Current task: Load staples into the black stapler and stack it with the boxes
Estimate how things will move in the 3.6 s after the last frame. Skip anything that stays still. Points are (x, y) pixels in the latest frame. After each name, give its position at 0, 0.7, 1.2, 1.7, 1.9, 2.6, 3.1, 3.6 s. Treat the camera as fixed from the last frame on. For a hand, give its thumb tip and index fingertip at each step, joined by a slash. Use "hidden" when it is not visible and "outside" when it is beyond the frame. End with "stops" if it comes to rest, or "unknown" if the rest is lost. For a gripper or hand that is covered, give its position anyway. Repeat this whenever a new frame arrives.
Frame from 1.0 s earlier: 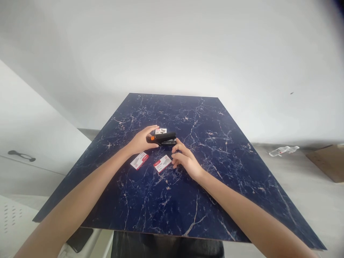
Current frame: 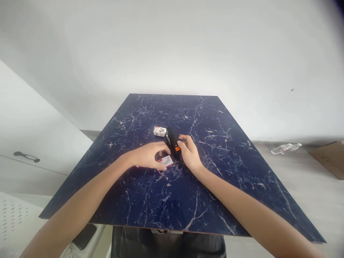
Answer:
red and white staple box: (167, 161) (164, 149) (164, 150) (164, 150) (164, 150) hidden hidden hidden
red and white staple box: (140, 160) (140, 160) (142, 157) (148, 152) (156, 141) (164, 147) stops
left hand: (166, 167)/(172, 155) (166, 153)/(168, 147) (139, 164)/(151, 152) (147, 159)/(153, 147) (159, 150)/(160, 139) (168, 155)/(169, 139) (160, 136)/(163, 131) (165, 155)/(167, 134)
right hand: (180, 141)/(179, 138) (174, 145)/(173, 139) stops

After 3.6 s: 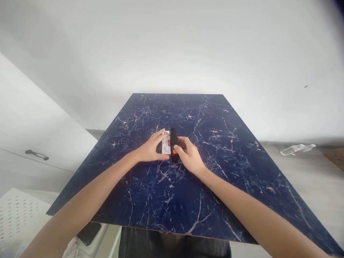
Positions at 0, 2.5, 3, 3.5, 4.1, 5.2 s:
black stapler with orange button: (174, 143) (245, 127) stops
red and white staple box: (166, 147) (235, 133) stops
small white box with black picture: (167, 134) (229, 123) stops
right hand: (177, 145)/(176, 139) (212, 131)/(207, 131) (188, 144)/(186, 130) (176, 144)/(171, 130) (182, 140)/(172, 131) (181, 141)/(171, 130)

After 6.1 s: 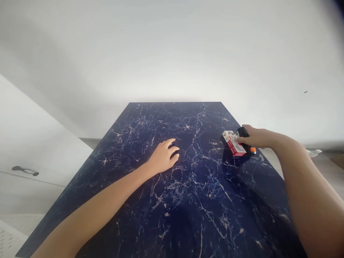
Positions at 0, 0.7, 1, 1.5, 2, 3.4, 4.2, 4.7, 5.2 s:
black stapler with orange button: (246, 140) (245, 140) (233, 140) (176, 143) (133, 146) (128, 142) stops
red and white staple box: (236, 148) (236, 148) (224, 147) (167, 150) hidden (122, 139) stops
small white box with black picture: (229, 135) (228, 136) (217, 135) (167, 137) (130, 137) (131, 134) stops
left hand: (178, 155)/(179, 150) (178, 154)/(180, 150) (177, 152)/(179, 143) (149, 143)/(142, 128) (128, 151)/(132, 139) (124, 147)/(124, 141) (125, 149)/(122, 147) (126, 149)/(123, 148) (116, 142)/(121, 140)
right hand: (235, 136)/(243, 127) (237, 140)/(240, 140) (225, 137)/(228, 131) (171, 139)/(175, 129) (130, 138)/(135, 137) (144, 144)/(142, 142) (158, 131)/(152, 128) (150, 139)/(148, 131) (148, 139)/(144, 128)

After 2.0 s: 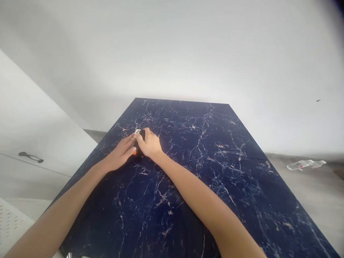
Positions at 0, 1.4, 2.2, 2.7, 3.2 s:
black stapler with orange button: (139, 142) (134, 138) stops
left hand: (134, 147)/(138, 135) (130, 142)/(130, 136) (131, 144)/(128, 142) (132, 144)/(128, 142) (122, 136)/(127, 135)
right hand: (137, 133)/(141, 133) (150, 140)/(148, 139) (164, 128)/(159, 125) (156, 136)/(155, 128) (154, 136)/(151, 125)

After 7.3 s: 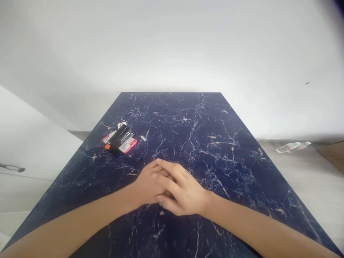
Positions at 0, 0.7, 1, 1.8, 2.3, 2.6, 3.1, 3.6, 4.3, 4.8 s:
black stapler with orange button: (118, 138) (118, 138) (121, 139) (150, 176) (149, 176) (149, 176) (158, 165) (150, 149) (148, 150) (154, 158)
red and white staple box: (128, 145) (128, 145) (130, 148) (158, 188) stops
small white box with black picture: (122, 125) (122, 125) (132, 127) (164, 152) (160, 152) (157, 151) (158, 150) (154, 137) stops
silver strip of staples: (144, 138) (144, 138) (144, 138) (177, 153) (177, 155) (177, 155) (177, 155) (177, 155) (185, 150) (173, 155)
right hand: (162, 193)/(153, 177) (163, 181)/(154, 170) (162, 182)/(153, 176) (169, 171)/(164, 173) (167, 169)/(164, 172) (176, 159)/(170, 155) (169, 170)/(163, 161) (184, 151)/(181, 145) (181, 150)/(181, 149) (179, 156)/(175, 157)

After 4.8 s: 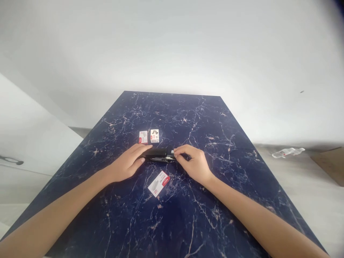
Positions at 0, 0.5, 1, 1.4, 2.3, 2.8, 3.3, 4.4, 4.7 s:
black stapler with orange button: (155, 154) (155, 155) (155, 155) (155, 155) (155, 160) (153, 151) (166, 158) stops
red and white staple box: (159, 183) (159, 183) (159, 183) (159, 183) (159, 183) (159, 183) (167, 189) (156, 164) (155, 164)
left hand: (143, 157)/(152, 146) (143, 157)/(152, 146) (143, 158)/(152, 146) (143, 158)/(152, 146) (149, 163)/(157, 149) (150, 160)/(151, 143) (160, 198)/(166, 189) (154, 173)/(160, 159) (145, 153)/(147, 139)
right hand: (178, 154)/(174, 155) (176, 160)/(172, 145) (176, 160)/(171, 146) (179, 156)/(182, 157) (167, 182)/(172, 180) (167, 171)/(171, 170) (173, 163)/(175, 167) stops

